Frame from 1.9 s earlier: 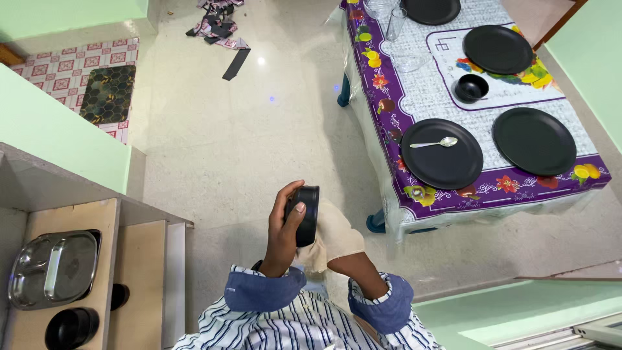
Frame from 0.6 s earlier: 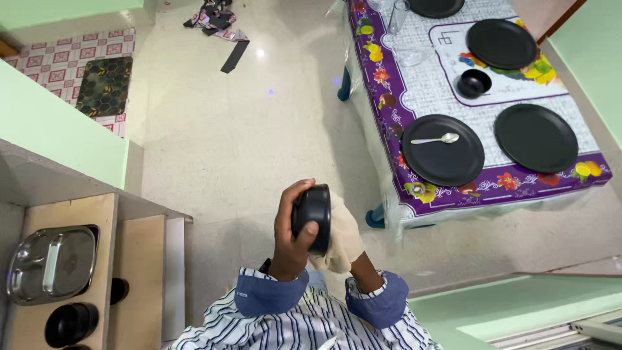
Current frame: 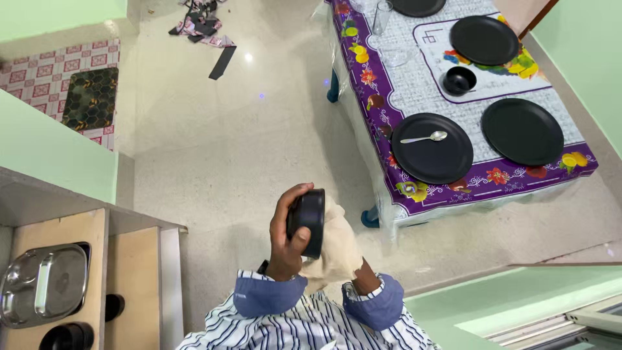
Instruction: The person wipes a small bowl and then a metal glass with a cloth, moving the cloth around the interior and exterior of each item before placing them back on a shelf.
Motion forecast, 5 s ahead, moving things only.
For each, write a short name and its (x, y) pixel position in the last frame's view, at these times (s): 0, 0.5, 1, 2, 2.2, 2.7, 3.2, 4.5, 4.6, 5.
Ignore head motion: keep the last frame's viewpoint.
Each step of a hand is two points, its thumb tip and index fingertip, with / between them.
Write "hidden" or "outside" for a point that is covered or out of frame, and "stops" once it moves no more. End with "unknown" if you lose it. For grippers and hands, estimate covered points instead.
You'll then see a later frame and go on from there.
small black bowl: (308, 223) (320, 228) (299, 219) (270, 206) (271, 216) (297, 218) (298, 220) (294, 209) (298, 212) (307, 226)
cream wiping cloth: (336, 245) (351, 250) (347, 226) (321, 242) (307, 250) (312, 237) (311, 225) (292, 219) (301, 234) (322, 244)
left hand: (304, 229)/(306, 189) (311, 230)/(325, 194) (322, 221)/(322, 202) (238, 190)/(256, 185) (267, 198)/(293, 197) (281, 205)/(306, 202) (298, 211)/(298, 196) (270, 200)/(283, 183) (279, 208)/(291, 186) (302, 221)/(307, 195)
right hand: (298, 241)/(297, 224) (304, 244)/(297, 231) (320, 219)/(315, 206) (353, 229)/(343, 210) (298, 233)/(305, 193) (307, 239)/(305, 222) (306, 225)/(302, 202) (275, 247)/(285, 222) (286, 245)/(289, 230) (338, 210)/(321, 201)

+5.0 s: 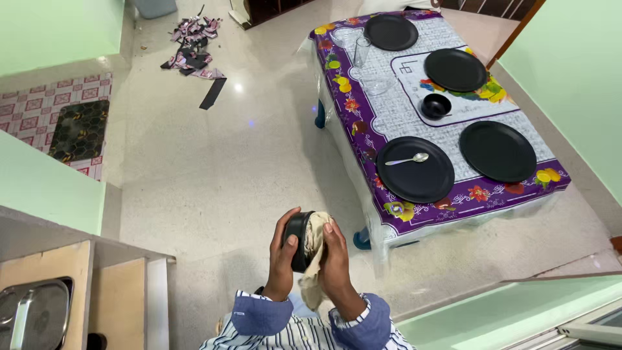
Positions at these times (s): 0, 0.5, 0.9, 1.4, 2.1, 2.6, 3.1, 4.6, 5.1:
small black bowl: (299, 240) (286, 237) (282, 241) (287, 236) (290, 230) (281, 228) (304, 260) (303, 260) (303, 242)
cream wiping cloth: (315, 258) (295, 241) (282, 265) (290, 241) (295, 258) (288, 248) (324, 250) (329, 256) (332, 253)
left hand: (294, 235)/(299, 210) (275, 232)/(281, 209) (256, 229)/(278, 207) (265, 227)/(283, 209) (268, 231)/(280, 206) (254, 221)/(268, 200) (289, 235)/(289, 249) (267, 220)/(268, 248) (279, 212)/(293, 223)
right hand: (329, 224)/(313, 215) (289, 247)/(284, 233) (282, 267)/(272, 265) (284, 260)/(279, 233) (283, 271)/(284, 258) (287, 273)/(280, 246) (315, 246)/(327, 256) (330, 227)/(327, 253) (344, 222)/(322, 237)

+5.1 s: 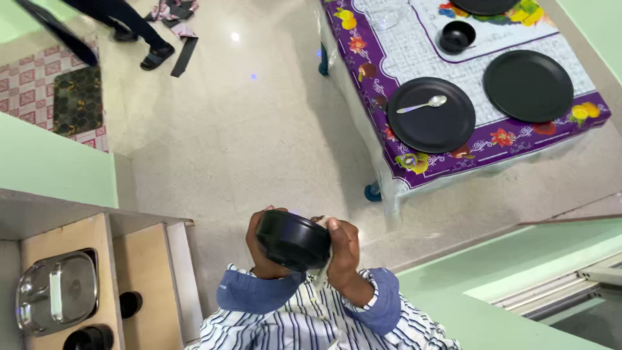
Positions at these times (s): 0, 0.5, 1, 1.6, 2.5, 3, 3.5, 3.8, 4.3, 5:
small black bowl: (294, 240) (345, 176) (387, 95) (347, 43) outside outside outside outside hidden hidden
cream wiping cloth: (325, 255) (370, 194) (413, 154) (370, 58) outside (424, 4) outside outside outside (188, 52)
left hand: (265, 211)/(281, 220) (331, 154)/(338, 153) (392, 71)/(388, 82) (345, 12)/(340, 23) outside outside outside outside outside (202, 39)/(201, 30)
right hand: (334, 220)/(313, 237) (371, 164)/(370, 161) (424, 134)/(422, 148) (362, 45)/(361, 58) outside outside outside outside outside (179, 41)/(184, 66)

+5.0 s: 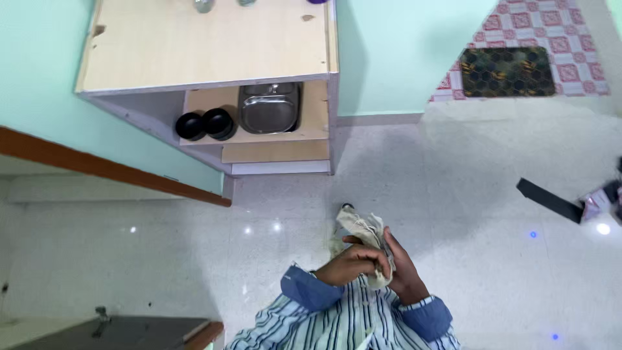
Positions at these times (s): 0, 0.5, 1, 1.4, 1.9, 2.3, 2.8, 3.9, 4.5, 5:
cream wiping cloth: (367, 243) (352, 161) (326, 154) (274, 163) (253, 155) (267, 159) (270, 144) (426, 323) outside outside
steel drinking glass: hidden outside outside outside outside (124, 17) (83, 46) (430, 305) outside outside
left hand: (376, 271)/(388, 275) (349, 182)/(357, 180) (308, 153)/(315, 146) (224, 141)/(230, 134) (167, 65)/(141, 35) (165, 52)/(135, 19) (120, 79)/(106, 65) (404, 310)/(434, 284) outside outside
right hand: (390, 231)/(361, 226) (369, 166)/(352, 163) (331, 168)/(328, 148) (277, 159)/(280, 147) (255, 146)/(257, 141) (271, 146)/(275, 145) (267, 142)/(269, 134) (388, 306)/(413, 298) (429, 337)/(456, 337) outside/(482, 349)

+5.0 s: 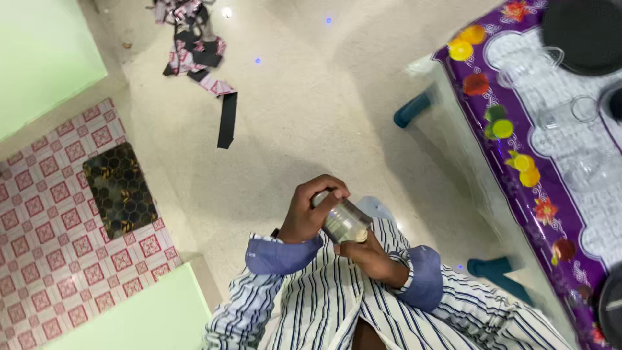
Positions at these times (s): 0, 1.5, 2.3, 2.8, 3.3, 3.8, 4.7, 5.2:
cream wiping cloth: (360, 236) (312, 79) (334, 95) (348, 83) (361, 72) (359, 66) (357, 58) (384, 75)
steel drinking glass: (341, 217) (306, 83) (325, 112) (355, 85) (363, 91) (390, 22) (365, 58) (371, 68)
left hand: (335, 189)/(340, 192) (303, 100)/(270, 120) (301, 128)/(297, 125) (354, 87)/(336, 94) (333, 107)/(335, 103) (393, 21)/(374, 23) (354, 65)/(343, 70) (345, 77)/(335, 76)
right hand: (335, 246)/(331, 231) (319, 113)/(300, 117) (335, 112)/(317, 119) (320, 89)/(328, 110) (389, 113)/(359, 115) (348, 34)/(349, 64) (363, 87)/(349, 88) (395, 78)/(362, 92)

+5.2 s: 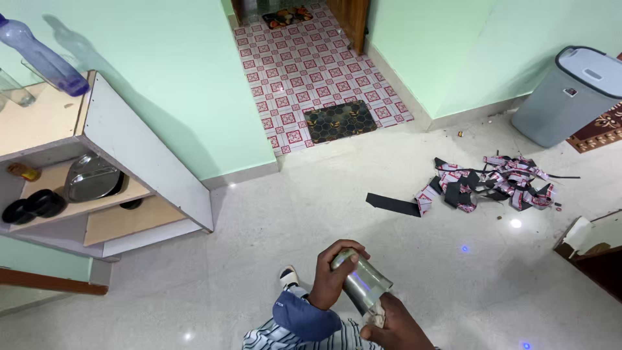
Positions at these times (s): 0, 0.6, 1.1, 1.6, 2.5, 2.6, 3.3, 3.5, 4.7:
cream wiping cloth: (375, 313) (388, 310) hidden hidden hidden hidden (360, 262) (322, 247) outside
steel drinking glass: (361, 281) (366, 277) (363, 270) (370, 282) (362, 268) (360, 263) (311, 244) (286, 251) outside
left hand: (358, 257)/(363, 250) (343, 250)/(350, 229) (348, 246)/(349, 239) (359, 270)/(386, 247) (361, 291)/(379, 231) (366, 268)/(369, 226) (309, 237)/(300, 220) (290, 260)/(282, 235) outside
right hand: (364, 320)/(365, 291) (414, 283)/(363, 273) (346, 298)/(352, 272) (380, 327)/(382, 286) (373, 296)/(373, 273) (357, 298)/(357, 271) (348, 286)/(348, 257) (301, 280)/(298, 260) outside

